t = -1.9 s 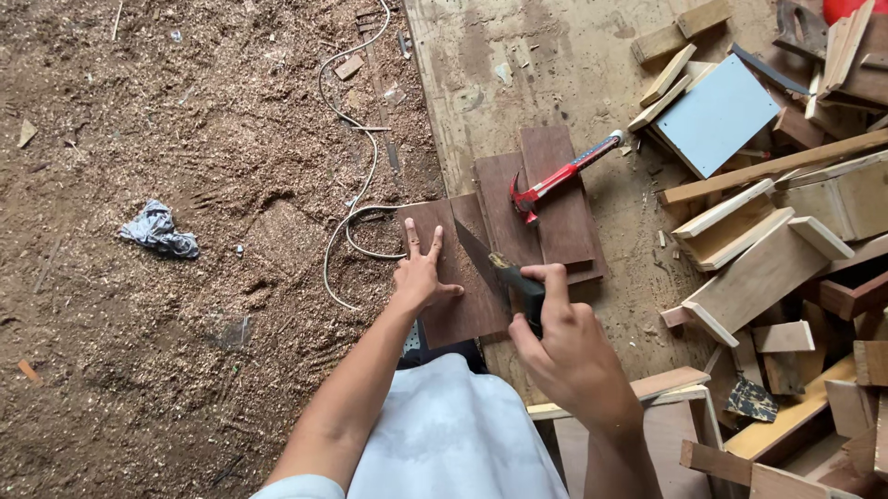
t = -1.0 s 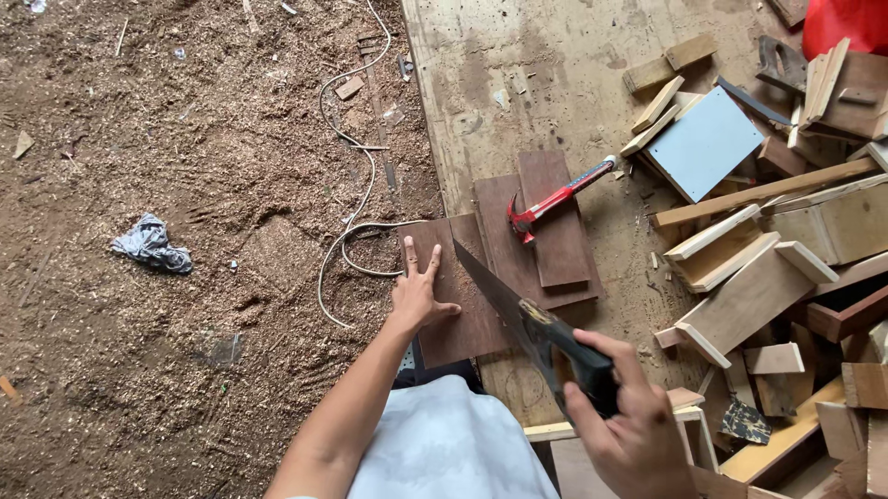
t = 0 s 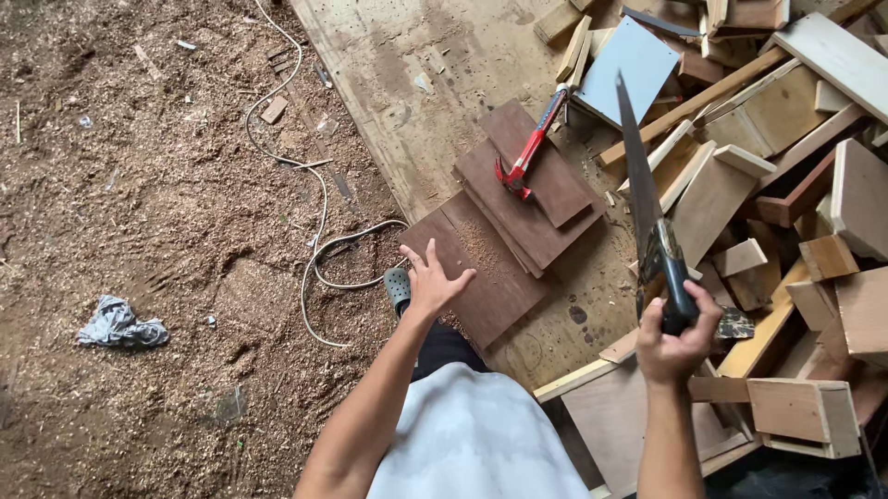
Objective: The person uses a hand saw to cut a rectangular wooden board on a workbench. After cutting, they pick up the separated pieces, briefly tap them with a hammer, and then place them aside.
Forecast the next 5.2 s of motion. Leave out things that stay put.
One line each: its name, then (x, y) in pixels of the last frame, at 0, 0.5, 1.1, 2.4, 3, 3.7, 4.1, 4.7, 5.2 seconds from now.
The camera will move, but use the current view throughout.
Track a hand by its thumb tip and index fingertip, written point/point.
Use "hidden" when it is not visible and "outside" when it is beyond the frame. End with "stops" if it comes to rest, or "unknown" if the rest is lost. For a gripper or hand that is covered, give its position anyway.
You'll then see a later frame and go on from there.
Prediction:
hand saw with black and orange handle: (652, 229) (629, 254) (610, 256) stops
red claw hammer: (530, 147) (530, 147) (530, 147) (530, 147) (530, 147) (530, 147) (475, 97) (546, 146) (546, 146)
wide brown board with grey back: (522, 215) (522, 215) (506, 220) (326, 72) (347, 48) (359, 82) (358, 79) (353, 67) (358, 22)
narrow brown board with grey back: (536, 164) (536, 164) (536, 164) (536, 164) (536, 164) (536, 164) (536, 164) (467, 84) (432, 48)
left hand: (473, 273)/(426, 238) (470, 260)/(436, 223) (469, 192)/(454, 167) (291, 17)/(295, 34) (316, 37)/(308, 33) (327, 62)/(321, 79) (355, 104)/(330, 72) (349, 88)/(292, 50) (339, 6)/(339, 3)
right hand: (660, 301)/(690, 286) (625, 322)/(662, 316) (529, 266)/(556, 272) (295, 128)/(297, 127) (386, 149)/(381, 147) (460, 107)/(472, 76) (472, 107)/(481, 97) (470, 138)/(507, 125) (450, 109)/(455, 123)

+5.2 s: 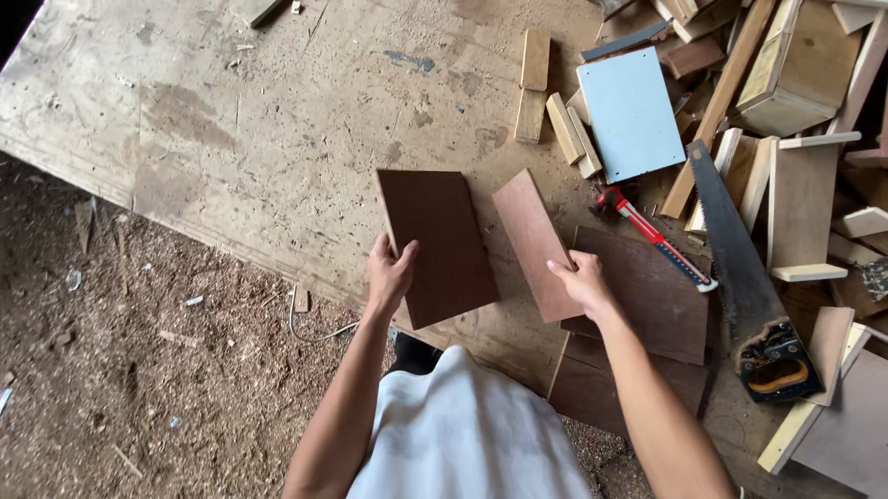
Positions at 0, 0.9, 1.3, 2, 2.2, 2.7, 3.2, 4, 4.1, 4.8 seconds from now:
red claw hammer: (649, 233) (649, 233) (649, 230) (603, 227) (590, 162) (538, 166) (535, 168) (542, 185) (569, 191) (647, 287)
wide brown board with grey back: (437, 245) (461, 220) (470, 192) (473, 176) (472, 168) (466, 180) (464, 181) (465, 185) (468, 184) (460, 209)
narrow brown board with grey back: (538, 245) (534, 234) (533, 226) stops
left hand: (414, 242)/(407, 236) (460, 213)/(447, 201) (463, 180)/(465, 175) (471, 162)/(464, 164) (472, 158)/(463, 162) (469, 164)/(464, 165) (470, 170)/(463, 169) (469, 165)/(465, 167) (460, 165)/(461, 168) (431, 208)/(409, 189)
right hand: (550, 263)/(558, 272) (542, 248)/(544, 246) (646, 250)/(671, 229) (586, 241)/(593, 235) (576, 188)/(581, 199) (539, 186)/(547, 201) (538, 195)/(546, 209) (545, 207)/(552, 227) (569, 215)/(571, 235) (636, 293)/(651, 302)

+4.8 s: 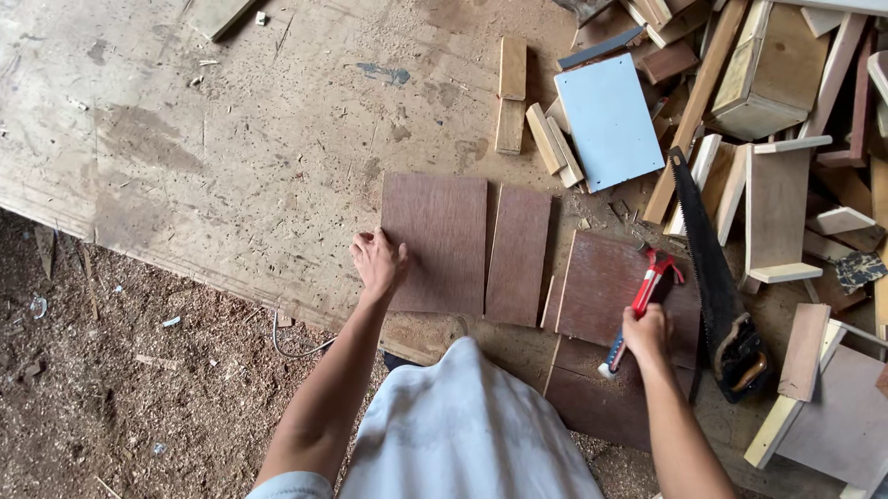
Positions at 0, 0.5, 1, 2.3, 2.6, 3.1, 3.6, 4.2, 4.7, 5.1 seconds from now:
red claw hammer: (642, 299) (667, 303) stops
wide brown board with grey back: (434, 243) (429, 235) (453, 229) (502, 272) (501, 271) (505, 263) (507, 280) stops
narrow brown board with grey back: (519, 255) (515, 241) (558, 242) (553, 268) (551, 269) (552, 262) (559, 271) (624, 279) (613, 285) (561, 268)
left hand: (403, 248)/(374, 230) (410, 252)/(368, 230) (436, 233)/(427, 218) (505, 256)/(495, 229) (513, 260)/(498, 232) (535, 267)/(505, 211) (553, 212)/(534, 180) (539, 205)/(521, 181) (533, 203)/(519, 182) (512, 190)/(518, 187)
right hand: (630, 303)/(645, 309) (507, 248)/(549, 230) (563, 236)/(565, 243) (563, 240)/(557, 244) (563, 242)/(559, 251) (572, 245)/(562, 245) (580, 263)/(571, 259) (610, 274)/(584, 295) (642, 286)/(587, 263) (574, 256)/(567, 253)

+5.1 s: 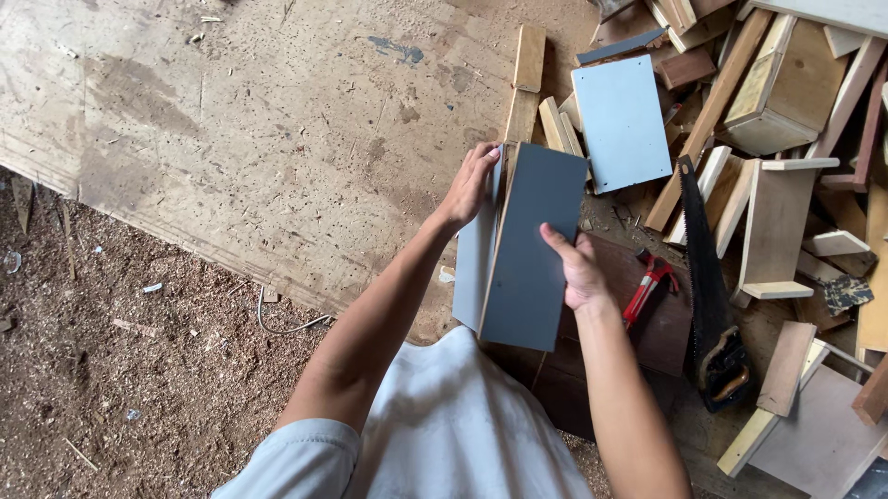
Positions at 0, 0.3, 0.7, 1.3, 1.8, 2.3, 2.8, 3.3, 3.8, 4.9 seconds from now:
wide brown board with grey back: (475, 249) (471, 252) (469, 253) (469, 257) (470, 260) (469, 258) (454, 235) (433, 235) (421, 228) (485, 180)
narrow brown board with grey back: (533, 248) (522, 247) (524, 248) (524, 248) (527, 252) (528, 250) (564, 262) (545, 232) (522, 245) (521, 187)
left hand: (491, 154)/(499, 150) (484, 156)/(495, 152) (477, 152)/(493, 154) (476, 154)/(497, 153) (479, 156)/(498, 155) (483, 159)/(498, 158) (466, 165)/(454, 151) (416, 176)/(401, 174) (389, 176)/(377, 155) (420, 59)/(445, 69)
right hand: (548, 233)/(541, 228) (531, 232)/(524, 225) (527, 228)/(523, 223) (531, 231)/(527, 226) (533, 232)/(528, 228) (535, 232)/(528, 228) (567, 240)/(570, 233) (541, 257)/(535, 238) (504, 267)/(502, 244) (532, 203)/(528, 209)

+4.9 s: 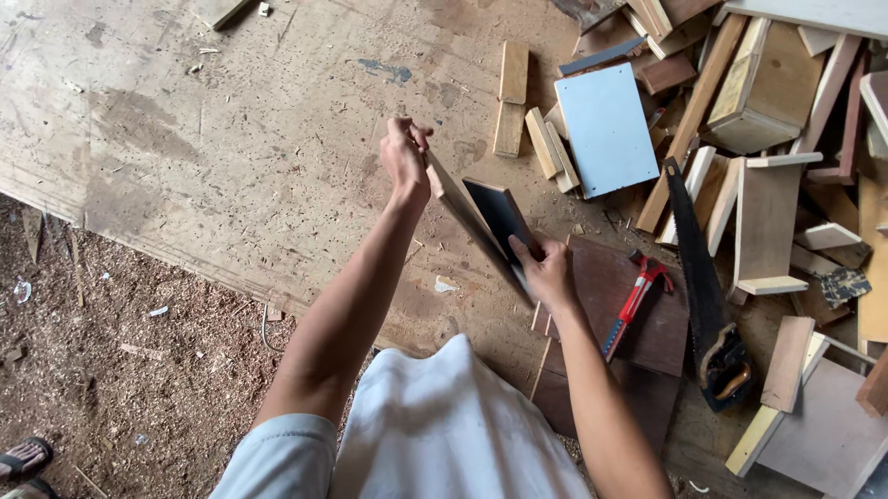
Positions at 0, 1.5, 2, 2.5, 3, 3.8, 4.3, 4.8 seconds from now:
wide brown board with grey back: (469, 222) (433, 238) (451, 240) (439, 251) (468, 210) (442, 194) (473, 205) (474, 206)
narrow brown board with grey back: (502, 226) (528, 257) (517, 218) (490, 253) (519, 200) (510, 240) (530, 259) (531, 208)
left hand: (397, 121)/(421, 127) (403, 186)/(378, 214) (386, 191)/(393, 154) (419, 208)/(401, 200) (433, 200)/(417, 207) (440, 269)/(429, 231) (480, 291)/(472, 232) (486, 291)/(483, 237)
right hand: (515, 240)/(513, 246) (530, 265)/(539, 246) (536, 252)/(539, 235) (514, 268)/(515, 249) (551, 231)/(550, 215) (530, 260)/(520, 240) (545, 268)/(551, 243) (538, 195)/(552, 183)

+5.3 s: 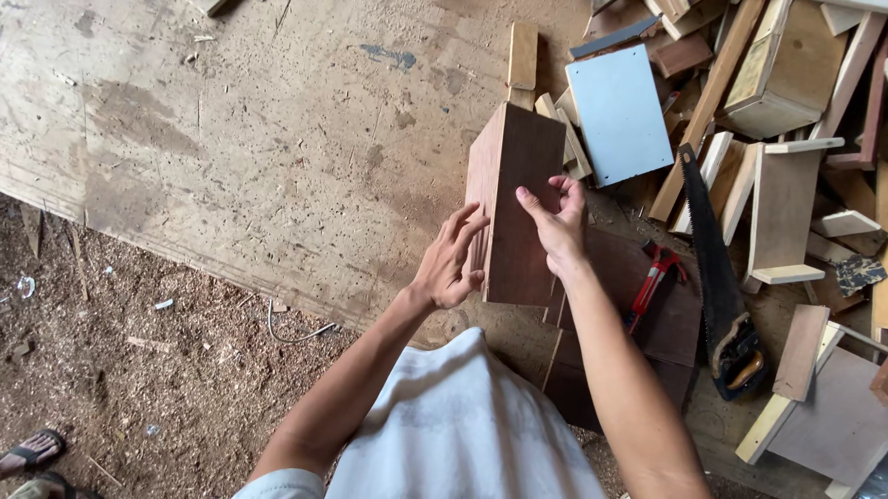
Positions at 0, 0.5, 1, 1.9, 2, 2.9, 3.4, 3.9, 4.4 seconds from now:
hand saw with black and orange handle: (720, 283) (720, 283) (720, 283) (720, 283) (720, 283) (720, 283) (720, 283) (698, 282) (776, 292)
wide brown board with grey back: (481, 194) (477, 196) (472, 194) (476, 197) (477, 199) (547, 218) (548, 231) (561, 238) (561, 238)
narrow brown board with grey back: (526, 205) (528, 208) (525, 209) (523, 211) (516, 219) (552, 275) stops
left hand: (482, 272)/(485, 217) (484, 283)/(483, 224) (488, 288)/(481, 226) (488, 271)/(478, 214) (494, 266)/(476, 207) (502, 281)/(526, 234) (531, 295)/(523, 246) (593, 328)/(585, 309) (620, 376)/(606, 316)
right hand: (522, 195)/(550, 183) (524, 196)/(556, 183) (520, 199)/(551, 186) (514, 200)/(546, 185) (514, 204)/(543, 192) (574, 239)/(578, 230) (646, 241)/(651, 236) (705, 375)/(748, 348) (749, 384)/(783, 388)

